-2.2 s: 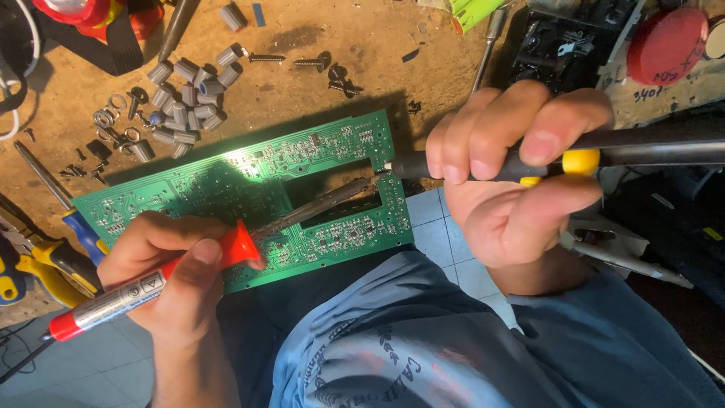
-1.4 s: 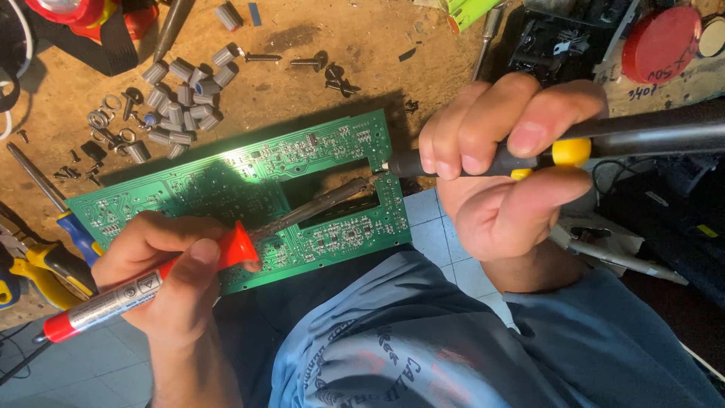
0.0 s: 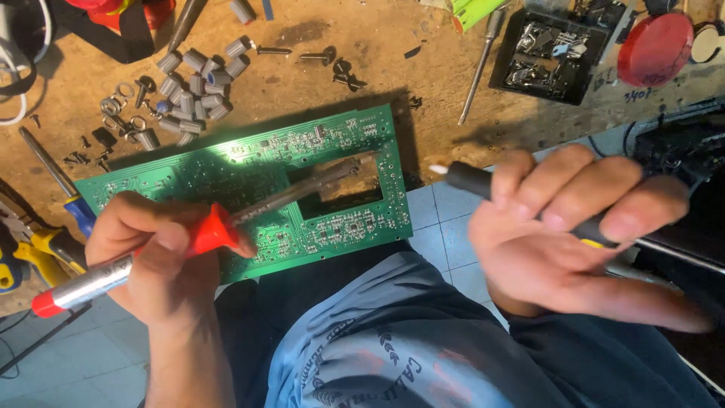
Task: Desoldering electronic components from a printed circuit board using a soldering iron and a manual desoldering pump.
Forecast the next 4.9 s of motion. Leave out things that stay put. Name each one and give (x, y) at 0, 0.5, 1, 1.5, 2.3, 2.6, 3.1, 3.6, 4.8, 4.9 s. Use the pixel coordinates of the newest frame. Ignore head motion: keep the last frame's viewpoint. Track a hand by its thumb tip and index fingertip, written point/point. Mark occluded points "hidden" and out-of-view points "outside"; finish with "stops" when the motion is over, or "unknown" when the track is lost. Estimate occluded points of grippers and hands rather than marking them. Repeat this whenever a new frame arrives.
red-handled soldering iron: (202, 232) (223, 240) (230, 238) (234, 244) (231, 229) (230, 228) (231, 227) (202, 251) (227, 237) (227, 239)
black and yellow desoldering pump: (589, 227) (635, 198) (561, 170) (548, 187) (576, 187) (575, 190) (540, 221) (620, 239) (609, 206) (586, 209)
left hand: (188, 226)/(181, 239) (210, 229)/(205, 231) (216, 228)/(204, 239) (224, 236)/(207, 250) (220, 217)/(204, 231) (220, 215)/(200, 233) (221, 213)/(204, 230) (188, 242)/(178, 249) (219, 226)/(206, 241) (217, 227)/(203, 243)
right hand: (688, 329)/(596, 235) outside/(647, 210) (577, 198)/(558, 170) (541, 200)/(531, 183) (636, 246)/(584, 180) (627, 234)/(588, 182) (540, 258)/(541, 215) outside/(613, 250) (651, 248)/(616, 202) (596, 232)/(593, 200)

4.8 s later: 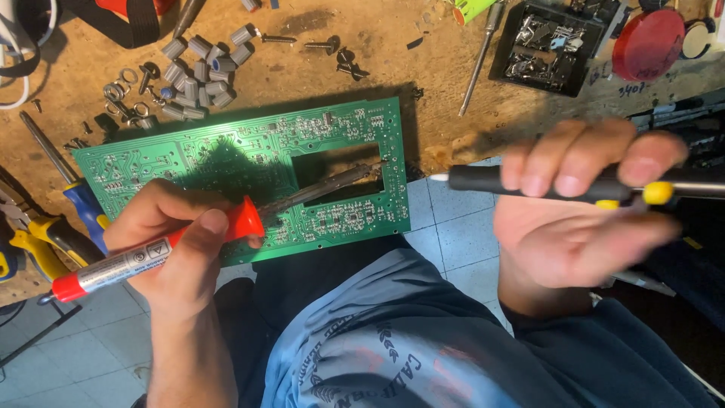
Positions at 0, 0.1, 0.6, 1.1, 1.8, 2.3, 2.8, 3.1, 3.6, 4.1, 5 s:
black and yellow desoldering pump: (612, 187) (590, 189) (553, 163) (562, 168) (513, 208) (628, 228) (632, 226) (630, 204) (559, 154) (536, 143) (635, 195)
right hand: (653, 226)/(618, 183) (599, 211)/(596, 180) (558, 185)/(547, 155) (600, 205)/(567, 159) (509, 251)/(508, 203) outside/(599, 239) (722, 309)/(590, 233) (686, 223)/(595, 215) (569, 185)/(568, 137) (549, 173)/(542, 127) (715, 234)/(596, 209)

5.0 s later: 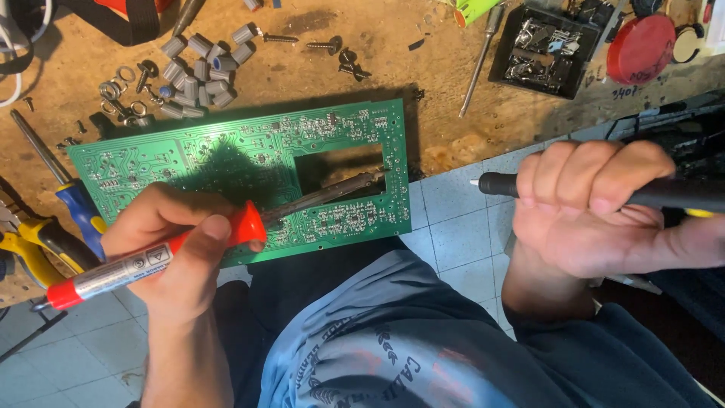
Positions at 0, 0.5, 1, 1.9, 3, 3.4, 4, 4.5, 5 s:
black and yellow desoldering pump: (640, 193) (592, 180) (546, 144) (524, 121) (612, 164) (555, 148) (589, 154) (579, 150) (589, 149)
right hand: (721, 231)/(600, 207) (610, 204)/(599, 172) (563, 174)/(542, 133) (542, 151)/(509, 116) (664, 186)/(611, 165) (554, 161)/(550, 144) (604, 174)/(588, 150) (589, 163)/(572, 142) (632, 175)/(593, 144)

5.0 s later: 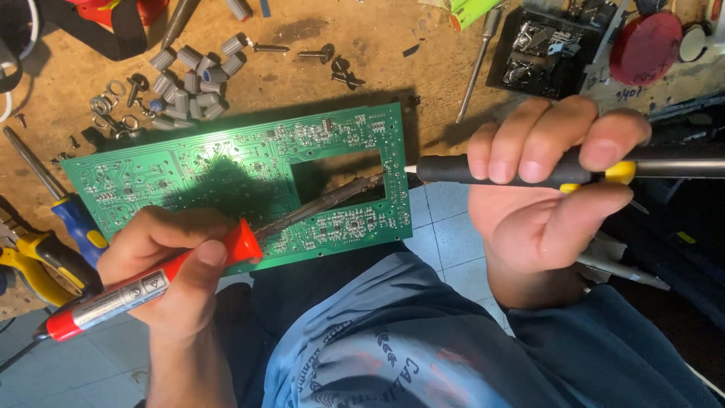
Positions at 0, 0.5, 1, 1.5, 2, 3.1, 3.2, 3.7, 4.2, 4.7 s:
black and yellow desoldering pump: (580, 167) (566, 166) (551, 170) (589, 230) (619, 223) (570, 200) (570, 200) (571, 198) (570, 197) (562, 201)
left hand: (217, 238)/(206, 240) (214, 238)/(201, 243) (216, 235)/(206, 240) (207, 237)/(196, 242) (218, 236)/(205, 241) (215, 234)/(202, 244) (215, 234)/(203, 243) (227, 244)/(213, 247) (233, 244)/(215, 253) (227, 239)/(211, 246)
right hand: (624, 197)/(585, 160) (602, 191)/(564, 159) (580, 202)/(547, 166) (683, 334)/(592, 241) (721, 296)/(585, 234) (621, 225)/(567, 202) (620, 225)/(566, 202) (623, 225)/(562, 199) (624, 222)/(561, 201) (633, 231)/(557, 209)

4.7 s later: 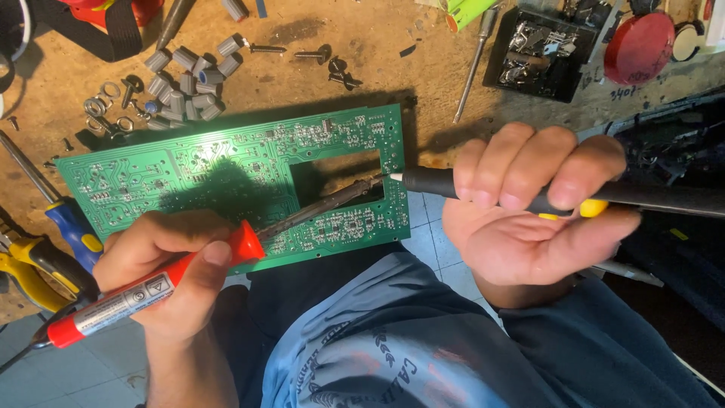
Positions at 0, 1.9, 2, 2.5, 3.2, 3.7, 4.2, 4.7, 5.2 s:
red-handled soldering iron: (231, 249) hidden outside outside hidden hidden hidden hidden hidden
black and yellow desoldering pump: (561, 197) (614, 262) (589, 252) (567, 179) (467, 193) (360, 295) (121, 397) hidden hidden
green printed circuit board: (241, 190) (241, 190) (241, 190) (241, 190) (241, 190) (241, 190) (241, 190) (241, 190) (266, 170)
right hand: (632, 227)/(556, 205) (648, 288)/(602, 244) (595, 280)/(590, 224) (600, 178)/(557, 172) (443, 199)/(455, 185) (357, 301)/(342, 279) outside (382, 293)/(389, 278) (410, 221)/(411, 198)

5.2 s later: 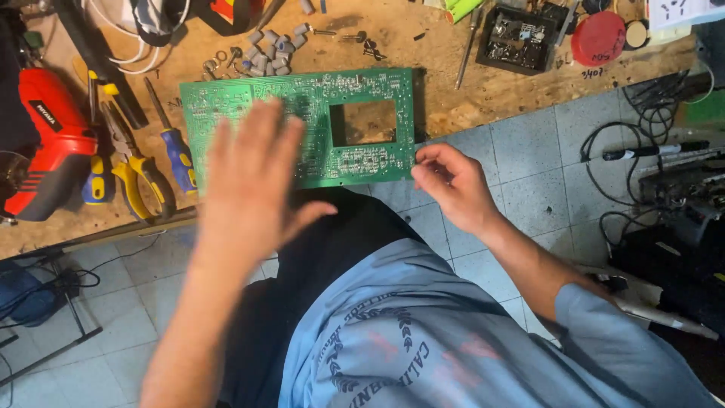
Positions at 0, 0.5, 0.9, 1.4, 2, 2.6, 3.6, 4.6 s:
green printed circuit board: (301, 129) (316, 139) (321, 146) (302, 91) (295, 82) (287, 80) (285, 82) (304, 213)
small electronic component: hidden hidden hidden (424, 96) (422, 84) (424, 84) (426, 84) (441, 87)
left hand: (334, 202)/(288, 113) (327, 178)/(341, 161) (329, 159)/(349, 138) (339, 100)/(336, 44) (332, 89)/(331, 43) (326, 81)/(329, 42) (334, 88)/(326, 51) (333, 229)/(341, 224)
right hand: (413, 173)/(415, 160) (424, 185)/(428, 180) (441, 150)/(442, 149) (410, 108)/(425, 95) (416, 95)/(424, 93) (418, 96)/(424, 99) (421, 97)/(425, 101) (451, 93)/(453, 87)

